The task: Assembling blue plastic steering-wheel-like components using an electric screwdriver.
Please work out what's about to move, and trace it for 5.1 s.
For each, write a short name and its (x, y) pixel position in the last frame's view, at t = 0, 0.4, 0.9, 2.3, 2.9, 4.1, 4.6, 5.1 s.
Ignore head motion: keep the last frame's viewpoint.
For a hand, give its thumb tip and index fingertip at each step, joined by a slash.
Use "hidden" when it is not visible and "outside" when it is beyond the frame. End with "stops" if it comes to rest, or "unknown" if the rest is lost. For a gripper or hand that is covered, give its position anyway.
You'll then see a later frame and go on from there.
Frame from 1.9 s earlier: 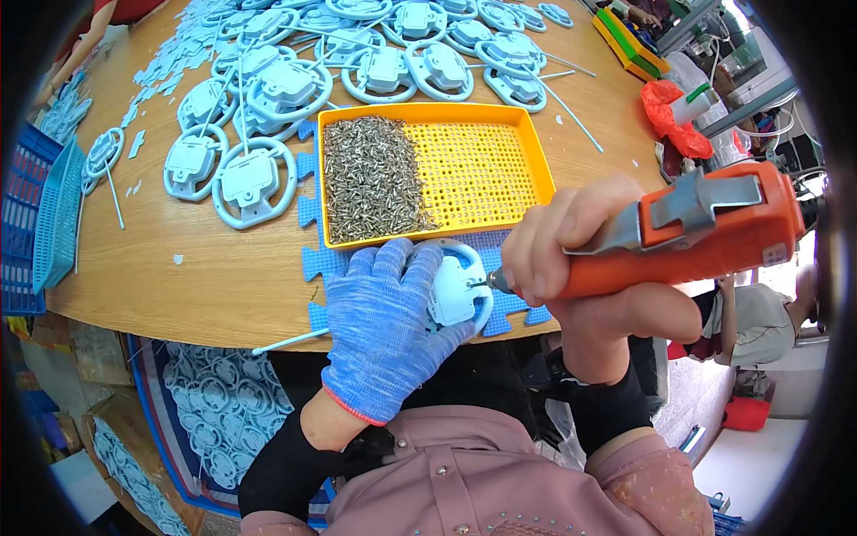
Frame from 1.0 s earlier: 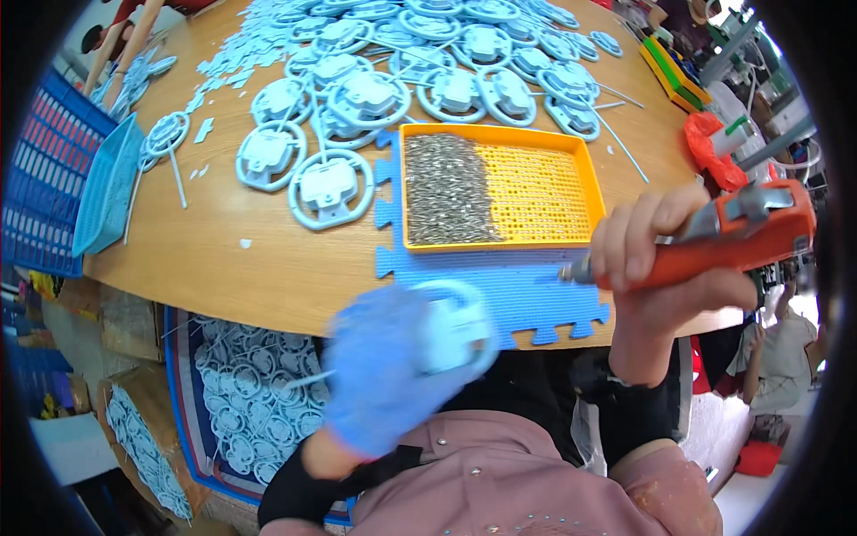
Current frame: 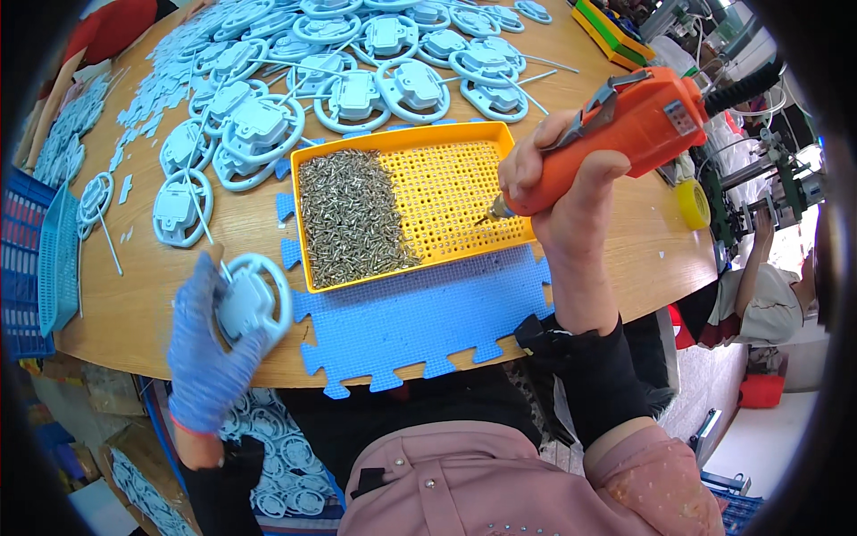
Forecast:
orange electric screwdriver: (605, 142) (613, 333) (484, 462) (603, 137) (630, 320) (532, 328) (605, 227) (637, 132)
blue plastic steering wheel: (249, 303) (374, 339) (377, 339) hidden hidden hidden hidden hidden
blue plastic steering wheel: (182, 206) (182, 206) (182, 206) (199, 270) (384, 336) (354, 315) hidden hidden
blue plastic steering wheel: (188, 146) (188, 146) (188, 146) (188, 146) (188, 146) (188, 146) (188, 146) (169, 198)
left hand: (257, 337)/(211, 258) (405, 361)/(351, 289) (412, 353)/(363, 282) (204, 277)/(186, 238) (395, 373)/(354, 321) (399, 351)/(396, 316) (186, 241)/(160, 201) (175, 191)/(162, 167)
right hand: (633, 175)/(538, 133) (724, 402)/(523, 255) (427, 525)/(394, 416) (631, 172)/(531, 128) (721, 411)/(526, 243) (618, 392)/(484, 285) (690, 304)/(545, 197) (676, 171)/(578, 120)

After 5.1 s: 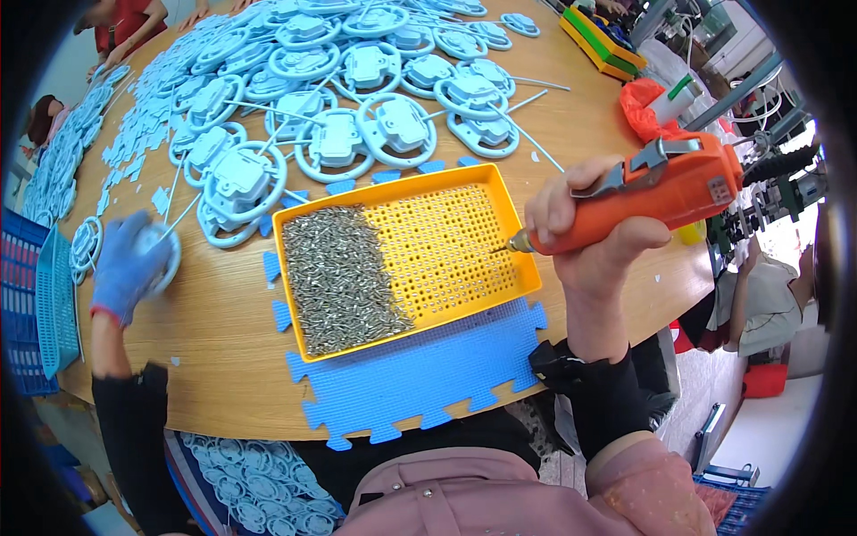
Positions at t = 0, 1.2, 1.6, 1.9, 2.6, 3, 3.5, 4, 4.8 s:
orange electric screwdriver: (636, 196) outside outside outside (669, 326) (655, 207) (623, 183) (647, 191) outside
blue plastic steering wheel: (151, 257) (291, 433) (343, 425) (355, 411) (241, 505) hidden hidden hidden hidden
blue plastic steering wheel: (244, 178) (244, 178) (244, 178) (244, 178) (244, 178) (236, 180) (227, 185) (315, 427) (376, 400)
left hand: (157, 248)/(142, 221) (322, 464)/(260, 413) (373, 456)/(304, 420) (389, 434)/(338, 389) (283, 479)/(210, 433) (253, 190)/(244, 133) (240, 192)/(224, 129) (335, 457)/(269, 386) (399, 420)/(349, 370)
right hand: (676, 247)/(570, 175) outside/(346, 532) outside/(358, 527) outside/(375, 531) (713, 414)/(589, 289) (696, 267)/(583, 181) (657, 225)/(554, 165) (692, 237)/(585, 158) outside/(309, 469)

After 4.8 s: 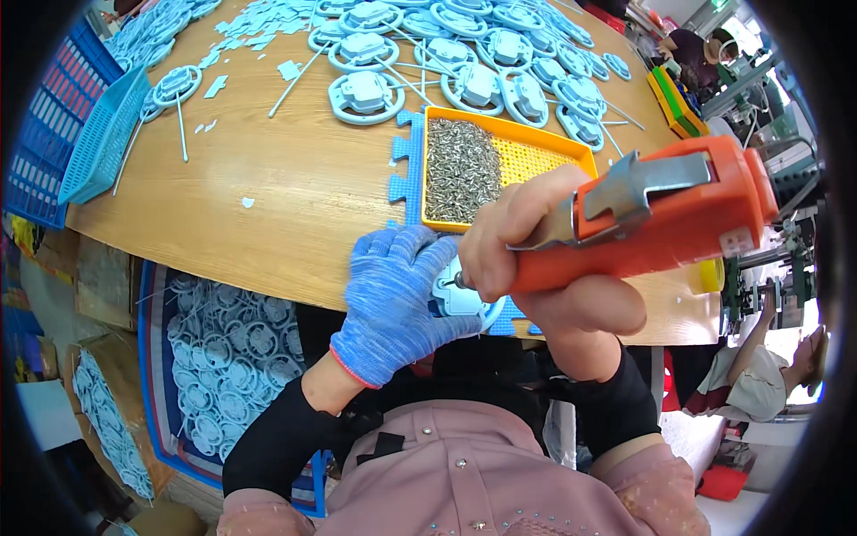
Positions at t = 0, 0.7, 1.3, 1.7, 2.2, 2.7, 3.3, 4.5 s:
orange electric screwdriver: (629, 221) (668, 202) (704, 191) (707, 185) (698, 170) (689, 161) (680, 158) (691, 189)
blue plastic steering wheel: (462, 288) (346, 335) hidden hidden hidden hidden hidden hidden
blue plastic steering wheel: hidden hidden (358, 27) (324, 63) (301, 123) (277, 217) (422, 309) (187, 101)
left hand: (475, 315)/(454, 248) (372, 366)/(341, 294) (392, 45)/(370, 5) (353, 72)/(365, 40) (389, 26)/(395, 19) (286, 202)/(290, 195) (407, 356)/(393, 327) (250, 65)/(233, 49)
right hand: (622, 322)/(504, 226) (723, 267)/(606, 191) (735, 238)/(671, 185) (731, 229)/(675, 178) (719, 203)/(661, 154) (707, 185)/(646, 143) (699, 177)/(641, 138) (717, 229)/(666, 173)

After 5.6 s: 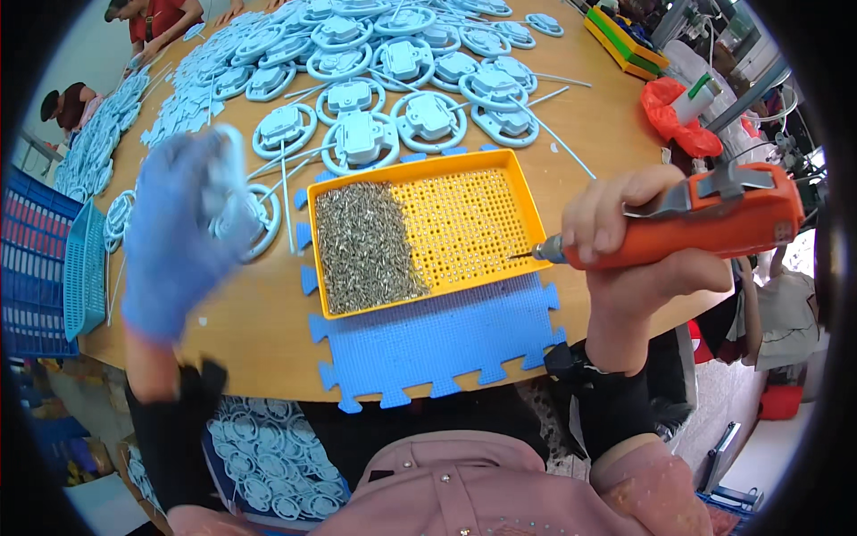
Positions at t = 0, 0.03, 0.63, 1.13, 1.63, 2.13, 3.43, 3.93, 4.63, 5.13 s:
orange electric screwdriver: (683, 221) (681, 226) (554, 399) (531, 413) (664, 204) (625, 166) (378, 396) (371, 365) (622, 172) (604, 171)
blue plastic steering wheel: (221, 181) (234, 219) (408, 360) (407, 354) (274, 434) hidden hidden hidden hidden hidden
blue plastic steering wheel: (187, 229) (187, 229) (187, 229) (187, 229) (187, 229) (188, 228) (393, 370) (399, 357) hidden hidden
blue plastic steering wheel: (252, 222) (252, 222) (252, 222) (252, 222) (252, 222) (252, 222) (252, 222) (252, 222) (252, 222) (243, 277)
left hand: (238, 207)/(220, 140) (269, 257)/(256, 184) (438, 387)/(390, 333) (444, 375)/(408, 327) (294, 420)/(256, 384) (196, 224)/(179, 198) (415, 391)/(343, 321) (427, 354)/(366, 299) (227, 279)/(211, 225) (226, 299)/(203, 250)
right hand: (739, 301)/(632, 186) (743, 312)/(635, 192) (591, 502)/(448, 349) (469, 478)/(439, 382) (715, 283)/(579, 183) (656, 208)/(562, 159) (408, 521)/(333, 350) (386, 494)/(323, 343) (645, 207)/(560, 160) (632, 209)/(552, 160)

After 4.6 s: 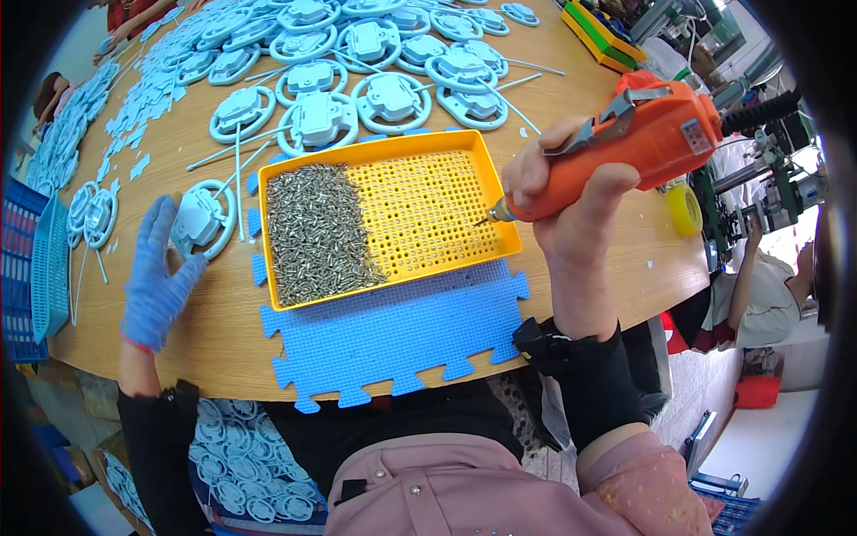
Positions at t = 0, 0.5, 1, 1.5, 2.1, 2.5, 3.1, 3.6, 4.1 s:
orange electric screwdriver: (616, 150) (596, 148) (68, 235) (82, 235) (132, 213) (623, 187) (653, 195) (670, 199) (703, 168)
blue plastic steering wheel: (204, 218) (202, 260) (209, 286) (219, 288) (206, 325) hidden hidden hidden hidden
left hand: (186, 264)/(172, 205) (185, 285)/(163, 232) (228, 297)/(170, 242) (237, 291)/(187, 247) (229, 328)/(182, 287) (255, 254)/(236, 159) (500, 104)/(498, 64) (362, 82)/(368, 62) (429, 49)/(441, 22)
right hand: (643, 186)/(546, 138) (629, 187)/(537, 137) (52, 340)/(96, 236) (71, 296)/(100, 264) (117, 296)/(128, 260) (582, 244)/(581, 152) (668, 195)/(654, 129) (624, 204)/(614, 150) (685, 166)/(667, 147)

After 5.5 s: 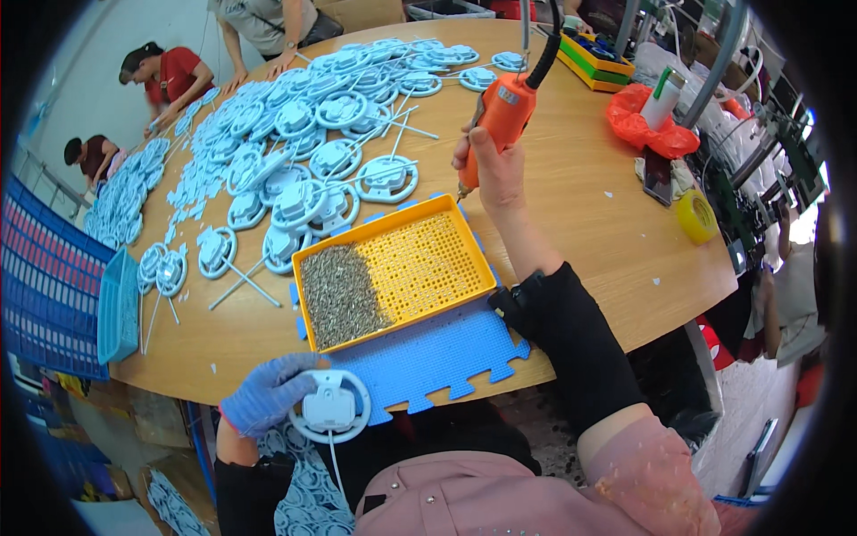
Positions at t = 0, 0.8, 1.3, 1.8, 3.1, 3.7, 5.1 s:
orange electric screwdriver: (495, 127) (521, 159) (522, 234) (525, 227) (385, 347) (535, 236) (380, 339)
blue plastic steering wheel: (329, 405) (329, 380) (374, 380) (385, 370) (392, 366) hidden hidden
blue plastic steering wheel: (287, 247) (287, 247) (287, 247) (287, 247) (287, 247) (287, 247) (358, 374)
left hand: (311, 381)/(319, 366) (366, 423)/(350, 372) (406, 425)/(395, 381) (419, 417)/(404, 362) (412, 391)/(379, 335) (274, 356)/(244, 303) (385, 393)/(348, 329)
right hand: (473, 128)/(468, 132) (484, 163)/(493, 163) (539, 273)/(491, 224) (533, 258)/(491, 215) (374, 423)/(368, 338) (566, 273)/(500, 222) (408, 422)/(358, 316)

